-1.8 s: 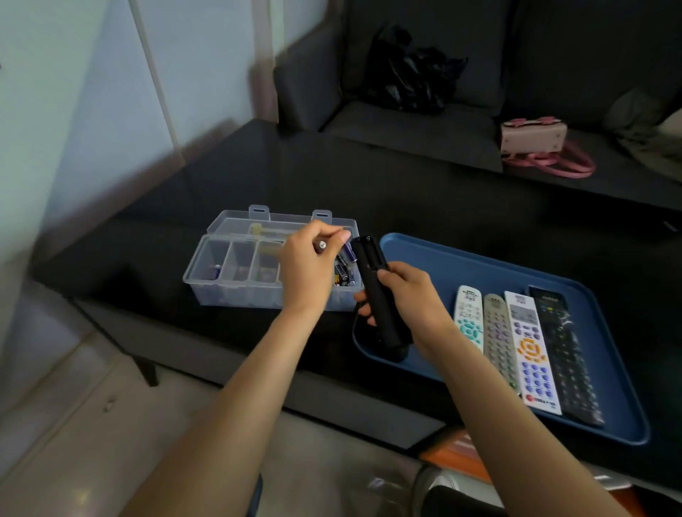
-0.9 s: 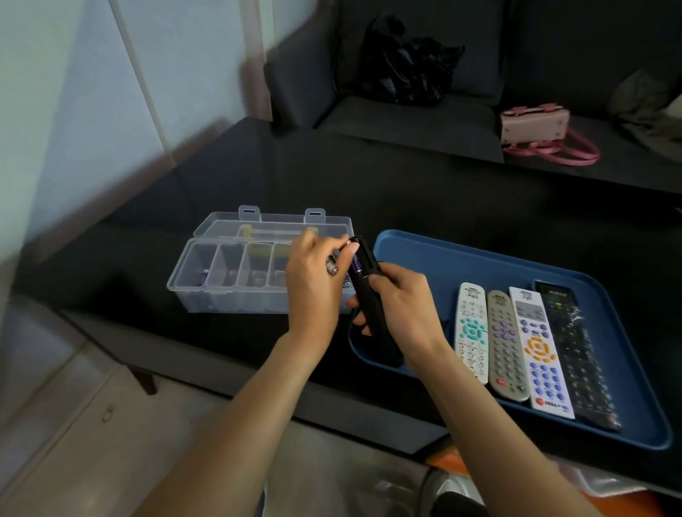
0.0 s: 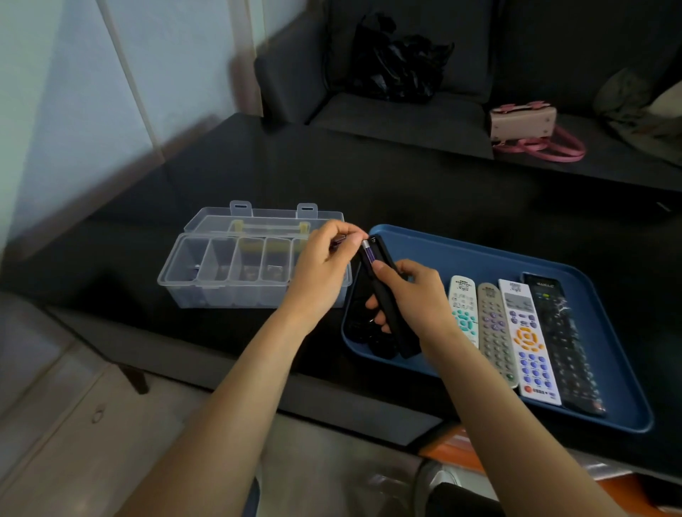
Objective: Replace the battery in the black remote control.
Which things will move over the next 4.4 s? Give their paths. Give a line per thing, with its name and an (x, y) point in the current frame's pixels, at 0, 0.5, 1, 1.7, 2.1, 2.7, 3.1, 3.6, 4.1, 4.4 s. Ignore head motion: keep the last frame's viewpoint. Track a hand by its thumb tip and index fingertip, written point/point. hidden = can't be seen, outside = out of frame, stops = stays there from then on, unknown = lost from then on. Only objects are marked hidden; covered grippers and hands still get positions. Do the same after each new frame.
black flat remote control: (390, 296) (385, 300) (391, 301) (385, 297) (401, 304) (474, 317) (477, 316) (456, 331) (449, 319) (445, 314)
black battery cover: hidden hidden hidden hidden hidden (424, 326) (432, 283) (413, 255) (401, 300) (399, 295)
purple battery: (369, 252) (364, 265) (367, 259) (372, 250) (389, 255) (472, 274) (475, 272) (431, 289) (433, 309) (430, 304)
purple battery: (338, 242) hidden hidden (360, 251) (378, 257) (462, 275) (466, 273) (424, 293) (429, 317) (426, 312)
left hand: (356, 233)/(368, 235) (366, 239)/(369, 232) (381, 271)/(379, 255) (383, 258)/(381, 235) (399, 267)/(394, 236) (435, 304)/(412, 297) (437, 288)/(422, 286) (407, 249)/(422, 248) (409, 311)/(425, 279) (406, 305)/(426, 275)
right hand: (374, 260)/(372, 276) (377, 276)/(366, 282) (390, 270)/(369, 284) (394, 251)/(366, 274) (411, 261)/(386, 285) (482, 272)/(459, 295) (473, 286)/(462, 291) (435, 303)/(432, 306) (431, 338)/(420, 305) (427, 332)/(430, 297)

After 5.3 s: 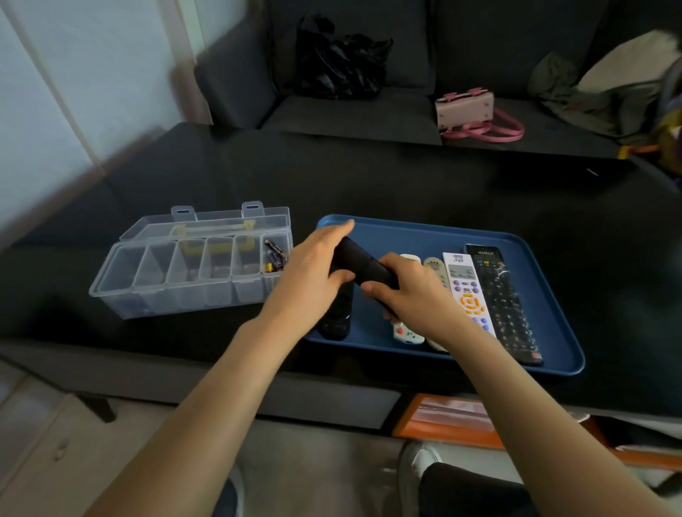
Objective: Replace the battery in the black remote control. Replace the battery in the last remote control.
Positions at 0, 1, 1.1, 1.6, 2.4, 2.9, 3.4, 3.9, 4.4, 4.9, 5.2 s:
black flat remote control: (382, 279) (367, 275) (380, 279) (364, 271) (345, 327) stops
black rounded remote control: (337, 314) (337, 314) (337, 314) (337, 314) (317, 292) (301, 258) (310, 268) (306, 268) (300, 263) (293, 260) (298, 253)
black battery cover: (351, 256) (350, 242) (371, 245) hidden hidden hidden hidden hidden hidden hidden hidden
black rounded battery cover: hidden hidden hidden hidden hidden hidden (288, 234) (282, 235) (276, 231) (263, 234) (266, 218)
left hand: (351, 268)/(351, 214) (344, 245)/(337, 205) (332, 242)/(333, 204) (311, 296)/(343, 271) (297, 260)/(307, 245) (309, 234)/(295, 204) (314, 230)/(304, 219) (307, 230)/(295, 223) (300, 224)/(290, 218) (315, 229)/(304, 222) (312, 214)/(305, 195)
right hand: (361, 282)/(371, 279) (373, 284)/(348, 262) (381, 282)/(373, 253) (362, 291)/(376, 283) (322, 287)/(348, 281) (335, 263)/(315, 261) (330, 252)/(320, 275) (325, 266)/(311, 272) (322, 265)/(308, 266) (323, 257)/(322, 275) (336, 252)/(328, 267)

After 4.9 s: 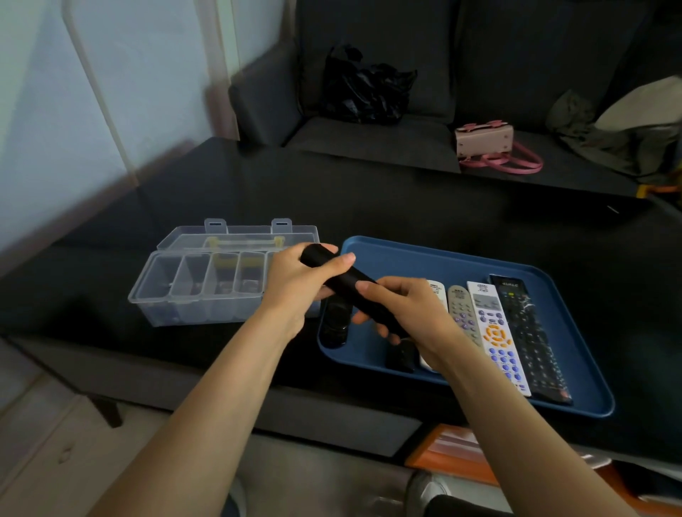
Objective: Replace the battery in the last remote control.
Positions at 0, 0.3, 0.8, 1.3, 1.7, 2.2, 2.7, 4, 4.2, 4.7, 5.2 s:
black rounded remote control: (354, 288) (361, 282) (423, 281) (405, 285) (365, 288) (355, 285) (360, 288) (357, 292) (359, 291) (355, 290) (350, 290)
black rounded battery cover: (323, 260) (328, 245) (388, 327) (369, 336) stops
orange and blue battery: hidden hidden (403, 242) (382, 246) (339, 247) (331, 244) (335, 253) (337, 254) (338, 254) hidden hidden
orange and blue battery: hidden hidden (396, 244) (374, 249) (333, 251) (323, 248) (328, 256) hidden hidden (333, 261) (331, 259)
left hand: (352, 253)/(339, 244) (351, 238)/(345, 219) (391, 330)/(399, 316) (345, 261)/(361, 253) (352, 251)/(332, 221) (346, 250)/(323, 227) (348, 260)/(327, 241) (342, 259)/(336, 240) (345, 271)/(356, 248) (302, 226)/(308, 225) (341, 261)/(320, 244)
right hand: (358, 280)/(355, 297) (370, 276)/(361, 289) (419, 270)/(407, 273) (400, 272)/(386, 274) (370, 275)/(361, 264) (362, 272)/(353, 262) (366, 277)/(354, 270) (364, 280)/(348, 284) (368, 277)/(352, 276) (365, 277)/(351, 280) (364, 274)/(351, 271)

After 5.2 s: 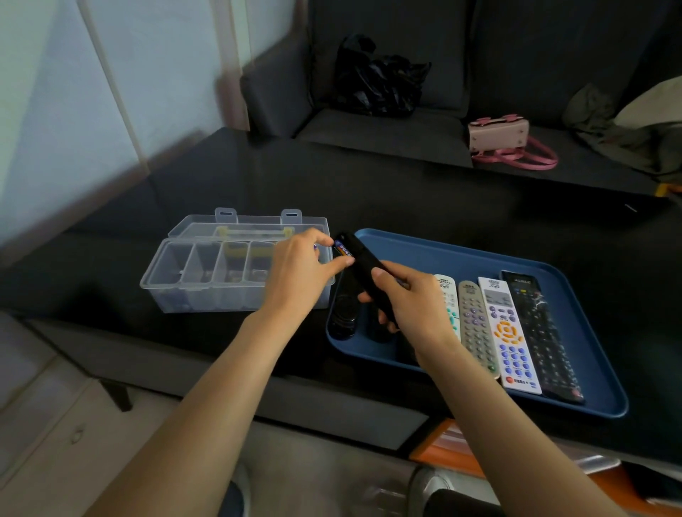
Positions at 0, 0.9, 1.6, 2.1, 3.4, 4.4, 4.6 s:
black rounded remote control: (369, 275) (367, 272) (360, 265) (360, 267) (342, 265) (356, 249) (329, 252)
orange and blue battery: hidden hidden (309, 251) (309, 245) (296, 241) hidden hidden
left hand: (352, 252)/(331, 235) (351, 254)/(348, 238) (325, 243)/(329, 248) (337, 237)/(327, 228) (325, 234)/(311, 239) (305, 241)/(315, 243) (271, 236)/(281, 228)
right hand: (375, 266)/(362, 262) (371, 266)/(356, 267) (367, 262)/(353, 262) (367, 259)/(357, 263) (350, 266)/(339, 268) (364, 245)/(360, 239) (340, 249)/(331, 248)

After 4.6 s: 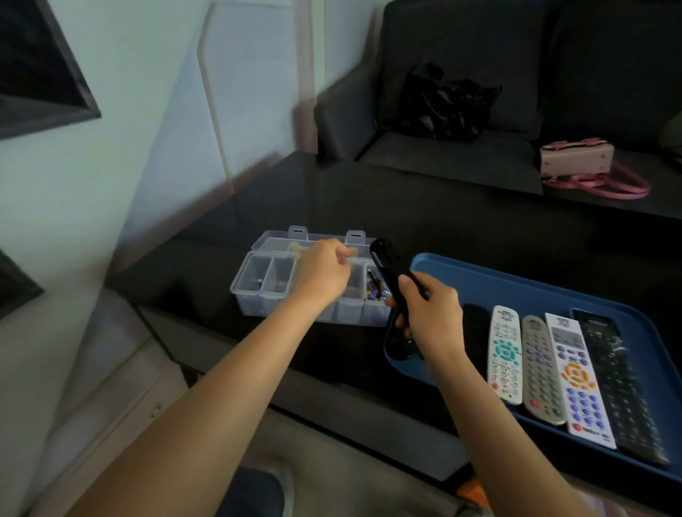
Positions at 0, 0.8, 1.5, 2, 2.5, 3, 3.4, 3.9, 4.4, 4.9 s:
black rounded remote control: (393, 275) (292, 266) (290, 267) (286, 266) (320, 281) (379, 285) (388, 292) (383, 292) (385, 290) (398, 288)
purple battery: hidden hidden hidden hidden (288, 237) (357, 253) (354, 252) (357, 257) (359, 256) (383, 261)
purple battery: hidden hidden hidden hidden (277, 264) (327, 258) (342, 260) (334, 256) hidden hidden
left hand: (340, 256)/(349, 249) (248, 309)/(266, 294) (262, 300)/(257, 292) (257, 275)/(258, 272) (284, 238)/(292, 238) (353, 239)/(350, 239) (366, 248)/(362, 241) (360, 250)/(350, 239) (362, 252)/(353, 249) (360, 252)/(373, 241)
right hand: (404, 274)/(395, 271) (300, 260)/(292, 259) (294, 262)/(290, 264) (288, 263)/(291, 259) (323, 271)/(311, 271) (382, 273)/(370, 271) (396, 283)/(384, 280) (388, 283)/(379, 280) (394, 281)/(380, 276) (405, 282)/(390, 282)

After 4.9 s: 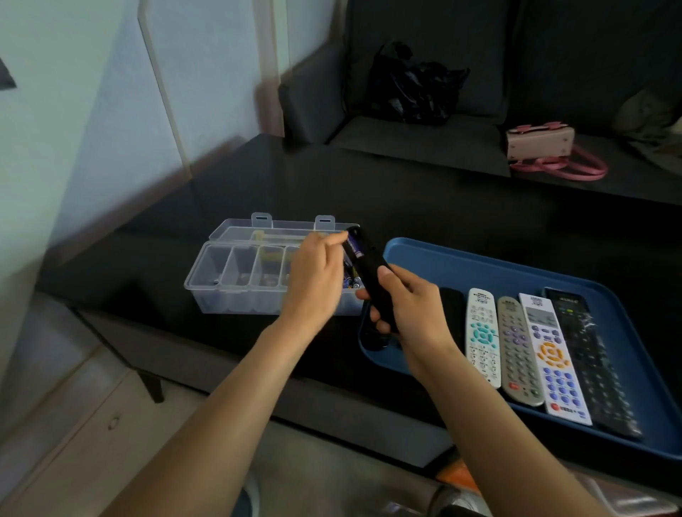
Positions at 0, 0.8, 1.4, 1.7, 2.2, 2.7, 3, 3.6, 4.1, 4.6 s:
black rounded remote control: (372, 275) (367, 283) (373, 284) (373, 282) (366, 280) (380, 286) (425, 289) (462, 300) (459, 300) (461, 286)
black rounded battery cover: (411, 326) (411, 326) (411, 326) (411, 326) (411, 326) (411, 326) (411, 326) (424, 324) (418, 264) (427, 270)
purple battery: (355, 246) (347, 256) (348, 251) (348, 248) (349, 243) (358, 246) (414, 258) (451, 267) (445, 269) hidden
purple battery: hidden (334, 231) (345, 247) (350, 254) (342, 246) (350, 249) (408, 261) (444, 270) (438, 272) hidden
left hand: (330, 237)/(344, 225) (340, 232)/(341, 220) (360, 250)/(365, 239) (368, 256)/(367, 245) (361, 249)/(347, 221) (371, 257)/(362, 241) (394, 252)/(379, 238) (427, 310)/(406, 297) (412, 247)/(414, 256) (421, 284)/(429, 248)
right hand: (379, 268)/(363, 269) (374, 274)/(362, 272) (379, 272)/(366, 270) (381, 272)/(365, 273) (374, 271)/(360, 266) (390, 275)/(375, 271) (435, 281)/(419, 281) (470, 289)/(458, 283) (475, 288)/(455, 291) (475, 272)/(475, 287)

